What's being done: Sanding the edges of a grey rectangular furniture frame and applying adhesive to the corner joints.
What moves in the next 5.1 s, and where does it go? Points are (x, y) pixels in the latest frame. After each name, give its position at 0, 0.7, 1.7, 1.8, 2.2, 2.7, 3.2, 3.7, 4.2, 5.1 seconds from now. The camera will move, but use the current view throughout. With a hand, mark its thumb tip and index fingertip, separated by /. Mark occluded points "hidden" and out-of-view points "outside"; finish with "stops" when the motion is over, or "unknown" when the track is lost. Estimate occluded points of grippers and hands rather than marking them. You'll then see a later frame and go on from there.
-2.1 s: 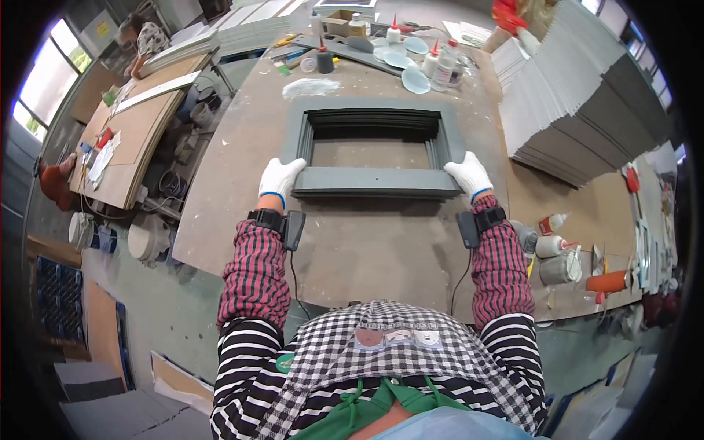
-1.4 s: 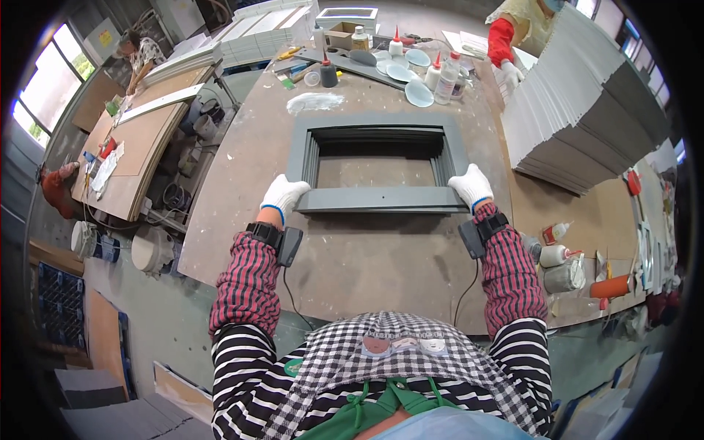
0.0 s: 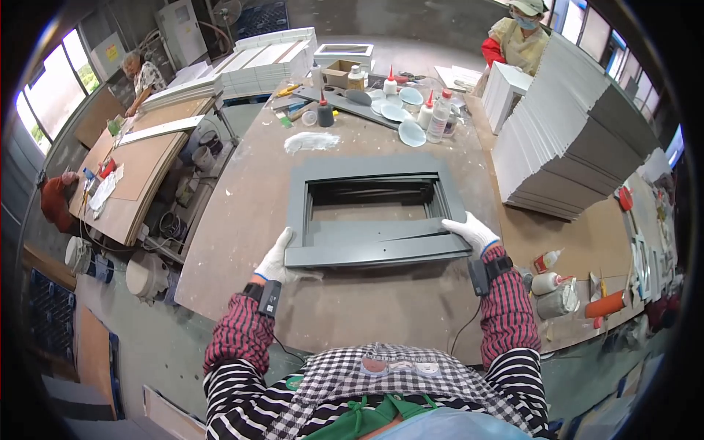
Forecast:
stack of grey frames: (374, 211) (390, 183) stops
grey rectangular frame: (374, 211) (392, 184) (376, 305) (372, 307) (372, 313) (383, 317) (395, 310) (392, 309) (389, 310) (382, 315)
pneumatic orbital sander: (520, 284) (520, 284) (520, 284) (520, 284) (514, 281) (492, 320) (401, 362) (473, 343) (448, 351) (453, 277)
left hand: (290, 228)/(309, 231) (324, 190)/(314, 198) (269, 296)/(274, 285) (264, 302)/(278, 298) (284, 337)/(289, 336) (313, 350)/(317, 351) (331, 352)/(335, 352) (334, 350)/(340, 350) (329, 350)/(333, 349) (323, 355)/(323, 353)
right hand: (443, 223)/(445, 213) (455, 203)/(466, 204) (453, 300)/(450, 284) (455, 304)/(448, 289) (514, 275)/(537, 258) (492, 321)/(518, 297) (401, 371)/(403, 345) (475, 341)/(497, 316) (450, 354)/(468, 328) (454, 272)/(468, 244)

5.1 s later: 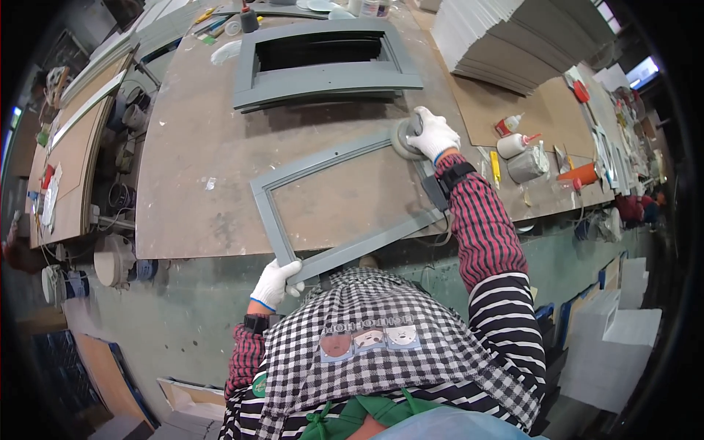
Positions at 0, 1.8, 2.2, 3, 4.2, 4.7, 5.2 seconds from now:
grey rectangular frame: (347, 201) (348, 201) (346, 204) (351, 194) (350, 191) (344, 187) (343, 195)
pneumatic orbital sander: (411, 136) (449, 210) (413, 136) (303, 156) (251, 209) (260, 217) (343, 203)
left hand: (299, 262)/(299, 261) (294, 259)/(292, 258) (303, 261)/(302, 259) (313, 256)/(311, 254) (308, 251)/(309, 249) (292, 254)/(292, 252) (289, 257)/(292, 252)
right hand: (411, 141)/(419, 111) (451, 222)/(460, 188) (410, 140)/(421, 112) (313, 158)/(307, 126) (271, 211)/(253, 185) (266, 220)/(256, 208) (350, 215)/(351, 166)

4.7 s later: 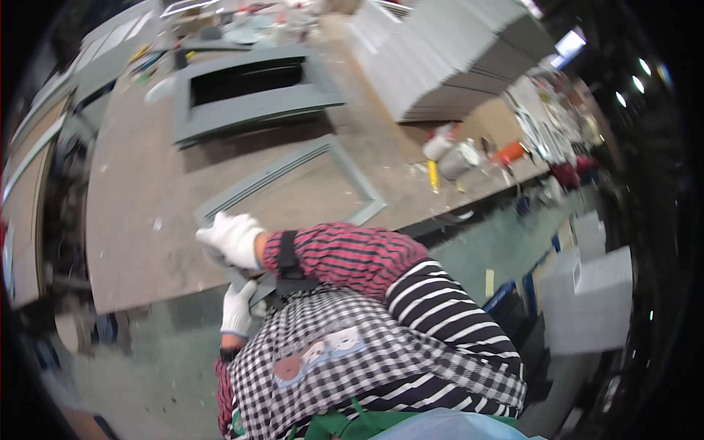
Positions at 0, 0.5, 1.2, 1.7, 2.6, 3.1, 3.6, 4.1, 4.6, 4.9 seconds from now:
grey rectangular frame: (293, 209) (292, 216) (243, 236) (235, 239) (223, 221) (225, 228) (235, 227) stops
pneumatic orbital sander: (219, 244) (297, 221) (401, 173) (388, 171) stops
small metal putty knife: hidden hidden hidden hidden hidden hidden (383, 197) (343, 251) (340, 242) (332, 244)
left hand: (252, 281)/(252, 278) (250, 284)/(252, 278) (244, 318)/(241, 309) (225, 316)/(224, 310) (232, 298)/(238, 292) (200, 306)/(202, 301) (251, 320)/(258, 309) (233, 299)/(237, 297) (287, 275)/(287, 269) (287, 272)/(290, 267)
right hand: (224, 248)/(213, 237) (303, 233)/(299, 186) (397, 177)/(415, 149) (379, 169)/(398, 151) (470, 152)/(476, 156) (473, 150)/(477, 149) (385, 203)/(382, 199) (355, 258)/(342, 252) (345, 253)/(336, 241) (342, 252)/(335, 239)

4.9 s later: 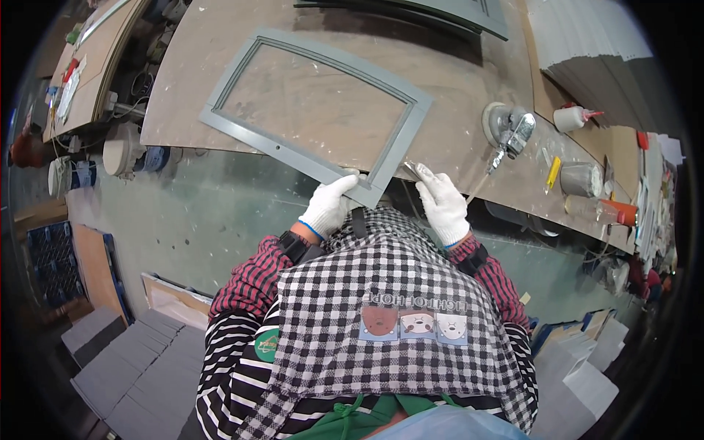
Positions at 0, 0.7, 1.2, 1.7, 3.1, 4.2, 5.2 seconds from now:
small metal putty knife: (414, 170) (407, 174) (406, 171) (408, 162) (413, 172) (408, 163) (409, 150)
left hand: (350, 176)/(357, 172) (351, 175)/(357, 171) (352, 174)/(358, 169) (352, 175)/(359, 170) (351, 174)/(359, 169) (354, 176)/(360, 170) (333, 169)/(341, 161)
right hand: (419, 184)/(419, 166) (412, 191)/(406, 175) (414, 190)/(404, 171) (422, 180)/(409, 160) (418, 190)/(415, 177) (422, 175)/(412, 164) (420, 174)/(416, 154)

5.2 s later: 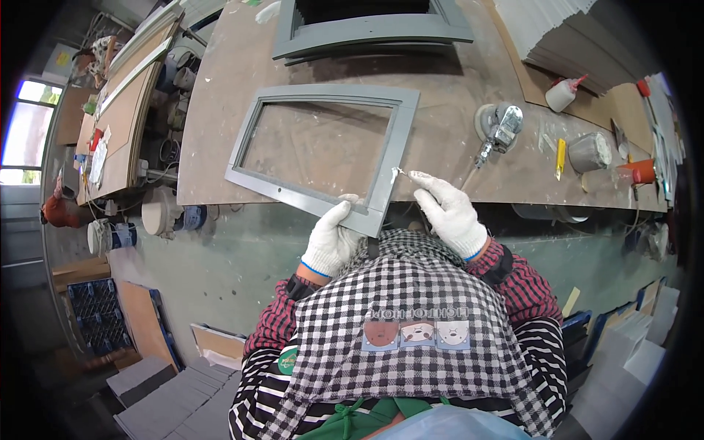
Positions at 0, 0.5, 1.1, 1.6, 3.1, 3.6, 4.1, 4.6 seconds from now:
small metal putty knife: (406, 174) (411, 177) (405, 179) (408, 165) (412, 161) (423, 187) (584, 128) hidden
left hand: (344, 205)/(351, 197) (340, 203)/(349, 196) (343, 203)/(350, 196) (344, 204)/(351, 197) (345, 202)/(352, 194) (342, 204)/(351, 198) (335, 214)/(340, 215) (345, 227)/(344, 212)
right hand: (420, 193)/(414, 176) (424, 199)/(416, 182) (417, 200)/(410, 178) (432, 184)/(417, 166) (429, 182)/(420, 162) (437, 194)/(428, 195) (582, 133)/(583, 134) (590, 124)/(598, 118)

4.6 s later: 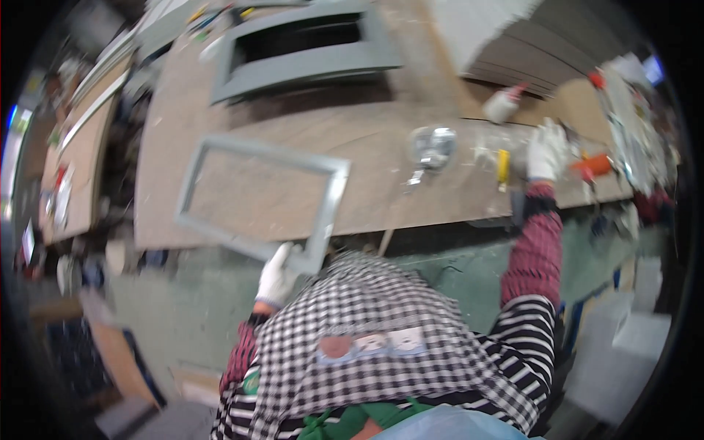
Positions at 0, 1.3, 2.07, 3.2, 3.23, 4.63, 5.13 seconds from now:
pneumatic orbital sander: (432, 147) (342, 200) (332, 193) (351, 174) (353, 171) (335, 190) (318, 181)
left hand: (294, 260)/(293, 246) (305, 237)/(318, 241) (307, 237)/(319, 240) (285, 249)/(292, 246) (284, 250)/(290, 246) (272, 251)/(274, 252) (270, 251)/(272, 253)
right hand: (531, 129)/(540, 121) (359, 208)/(352, 173) (349, 208)/(335, 177) (360, 188)/(351, 153) (364, 179)/(356, 144) (350, 201)/(337, 169) (336, 189)/(320, 159)

